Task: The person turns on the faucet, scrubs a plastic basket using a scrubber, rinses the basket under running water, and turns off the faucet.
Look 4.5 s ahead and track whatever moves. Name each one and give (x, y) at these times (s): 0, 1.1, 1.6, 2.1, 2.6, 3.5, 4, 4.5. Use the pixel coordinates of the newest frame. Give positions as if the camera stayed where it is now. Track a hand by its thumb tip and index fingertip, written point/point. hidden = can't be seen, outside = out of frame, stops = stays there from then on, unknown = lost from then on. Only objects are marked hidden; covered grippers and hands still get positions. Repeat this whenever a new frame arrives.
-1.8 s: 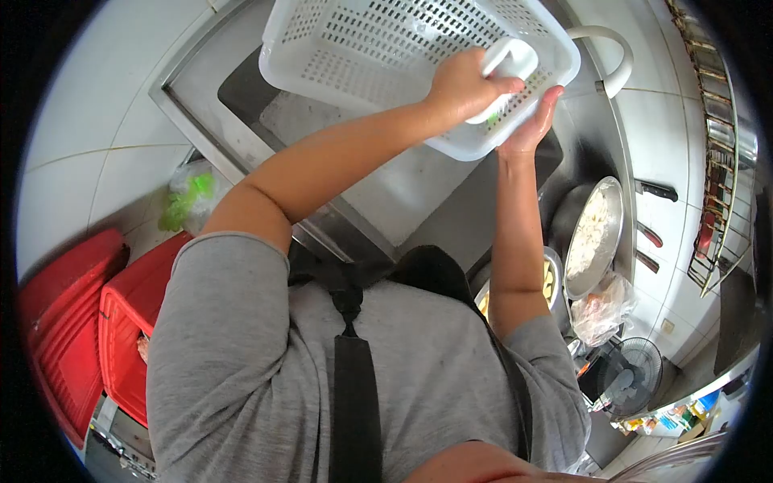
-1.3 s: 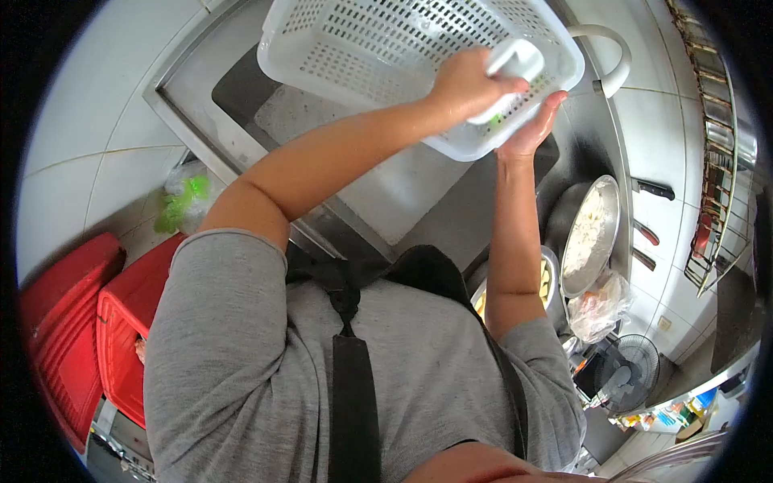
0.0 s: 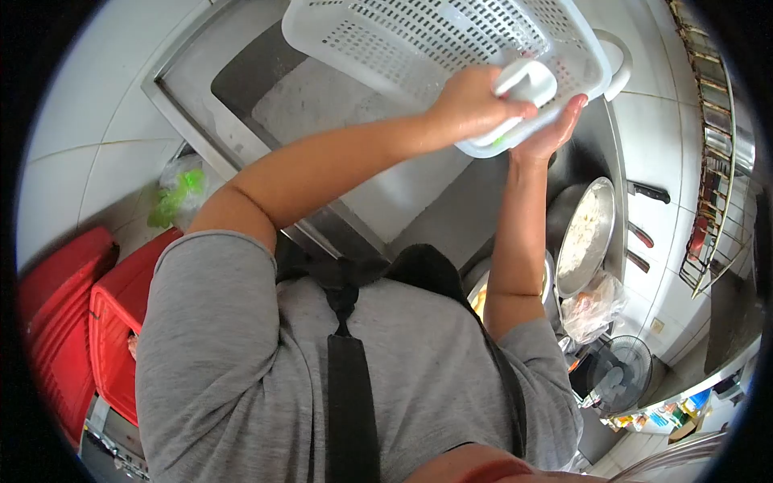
white perforated plastic basket: (449, 43) (462, 47) (491, 45) (486, 47) (449, 52) (457, 76) (435, 72) (439, 62)
white scrub brush with green bristles: (519, 97) (531, 89) (509, 66) (523, 115) (512, 81) (493, 119) (492, 96) (479, 75)
left hand: (528, 104)/(509, 88) (532, 105)/(518, 87) (527, 58)/(510, 33) (546, 114)/(543, 90) (536, 94)/(533, 76) (515, 109)/(511, 97) (507, 96)/(501, 88) (498, 67)/(507, 60)
right hand: (586, 101)/(559, 60) (594, 95)/(571, 60) (607, 111)/(592, 68) (612, 116)/(595, 70) (566, 92)/(537, 68) (545, 98)/(525, 85) (533, 92)/(512, 81) (525, 95)/(505, 78)

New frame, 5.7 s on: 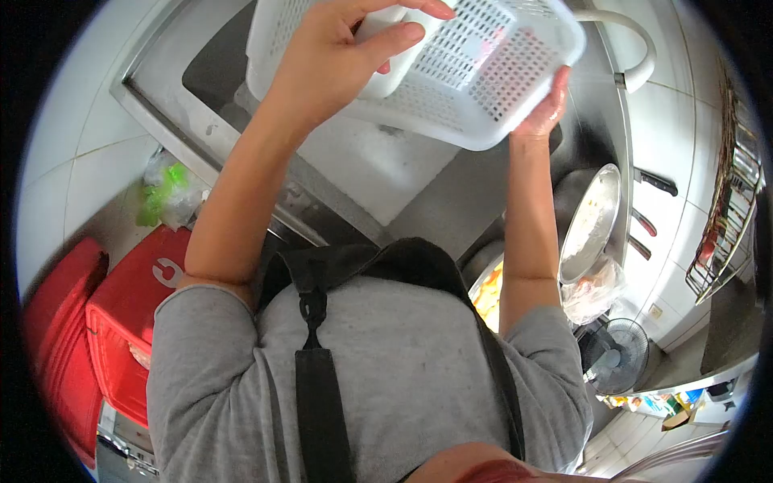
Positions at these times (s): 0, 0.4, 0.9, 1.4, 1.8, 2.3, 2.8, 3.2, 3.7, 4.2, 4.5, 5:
white perforated plastic basket: (425, 54) (441, 51) (455, 52) (490, 37) (483, 40) (476, 43) (423, 39) (434, 37) (451, 46) (448, 47) (449, 47) (452, 41)
white scrub brush with green bristles: (396, 43) (365, 50) (381, 53) (491, 116) (504, 109) (500, 62) (525, 77) (527, 82) (529, 96) (535, 78) (535, 102) (532, 98)
left hand: (416, 36)/(437, 22) (396, 1)/outside (426, 7)/outside (512, 100)/(507, 75) (524, 106)/(523, 80) (516, 79)/(522, 42) (530, 88)/(529, 75) (526, 115)/(538, 91) (518, 116)/(537, 103) (525, 104)/(536, 89) (513, 118)/(538, 101) (514, 114)/(532, 102)
right hand: (570, 73)/(533, 36) (611, 87)/(573, 28) (617, 96)/(579, 35) (595, 89)/(588, 40) unknown

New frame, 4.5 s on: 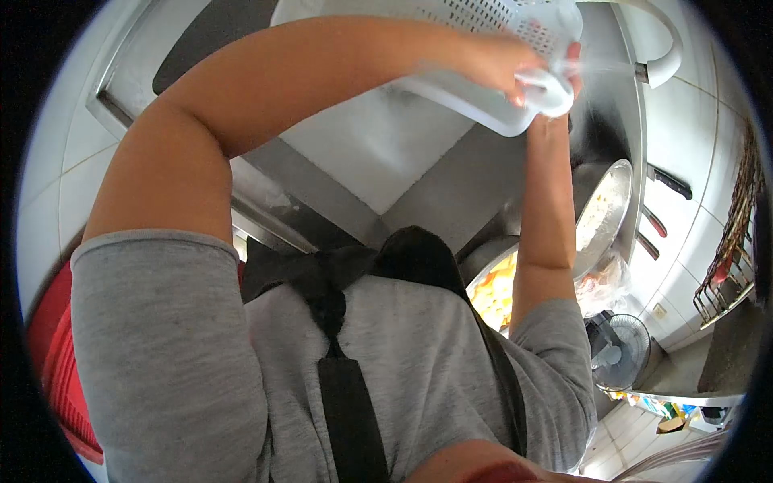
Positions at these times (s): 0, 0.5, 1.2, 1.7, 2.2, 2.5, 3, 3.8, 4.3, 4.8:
white perforated plastic basket: (441, 27) (446, 20) (448, 19) (455, 31) (451, 42) (387, 59) (314, 88) (422, 6) (381, 31) (415, 40)
white scrub brush with green bristles: (540, 91) (538, 85) (537, 81) (525, 56) (400, 20) (168, 69) hidden hidden hidden hidden
left hand: (514, 109)/(544, 89) (516, 102)/(537, 90) (524, 84)/(541, 72) (544, 65)/(547, 57) outside unknown
right hand: (578, 50)/(534, 26) (573, 46)/(532, 22) (563, 50)/(533, 31) (563, 43)/(541, 31) (579, 40)/(537, 11) (553, 37)/(513, 6) (638, 34)/outside (616, 96)/(577, 45) (555, 115)/(600, 51) (542, 74)/(508, 43)

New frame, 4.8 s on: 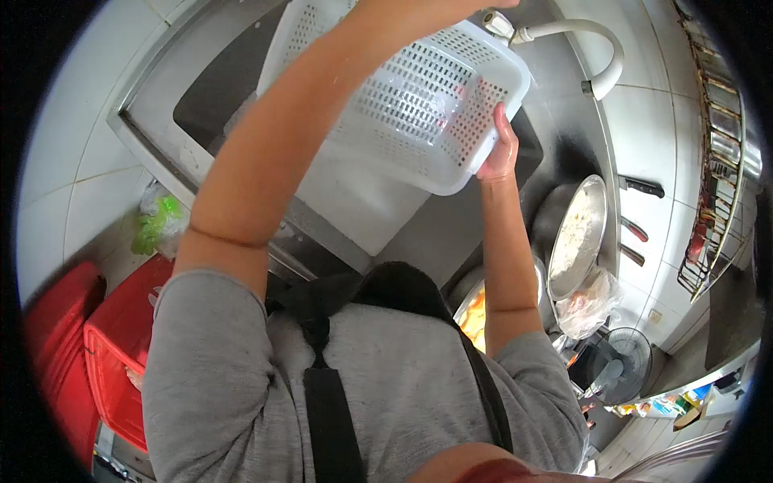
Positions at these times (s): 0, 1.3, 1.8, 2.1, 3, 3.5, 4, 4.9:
white perforated plastic basket: (399, 87) (384, 70) (384, 67) (386, 65) (461, 47) (467, 49) (398, 61) (396, 62)
white scrub brush with green bristles: hidden (472, 108) (491, 104) (491, 72) (467, 124) (470, 129) (493, 83) (472, 73)
left hand: (522, 16)/outside (493, 111)/(475, 76) (503, 106)/(486, 64) (505, 86)/(490, 47) (481, 116)/(475, 78) (495, 127)/(493, 93) (507, 98)/(507, 68) (491, 97)/(493, 74)
right hand: (502, 105)/(474, 83) (545, 97)/(506, 57) (550, 91)/(509, 54) (552, 89)/(509, 51) (587, 101)/(565, 44) (583, 102)/(562, 51) (565, 104)/(532, 57) (542, 81)/(505, 57)

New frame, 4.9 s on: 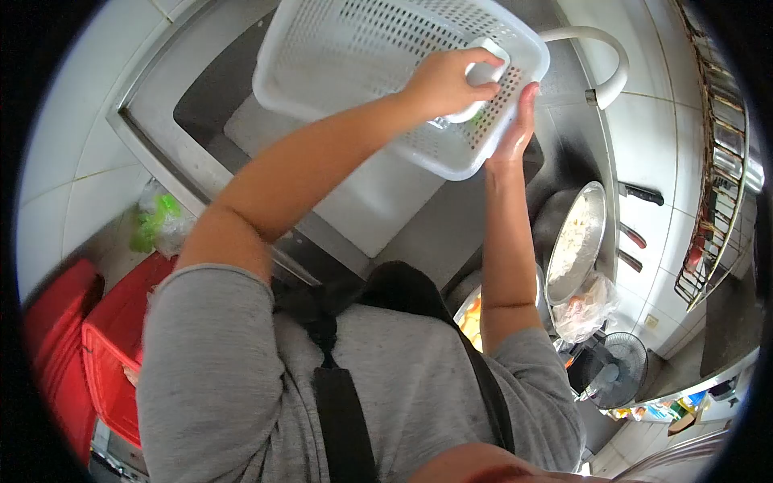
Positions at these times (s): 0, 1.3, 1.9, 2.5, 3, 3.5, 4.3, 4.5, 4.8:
white perforated plastic basket: (399, 66) hidden (425, 66) (517, 130) (524, 163) (518, 132) (542, 162) (556, 187) (569, 210)
white scrub brush with green bristles: (476, 80) hidden hidden hidden outside stops

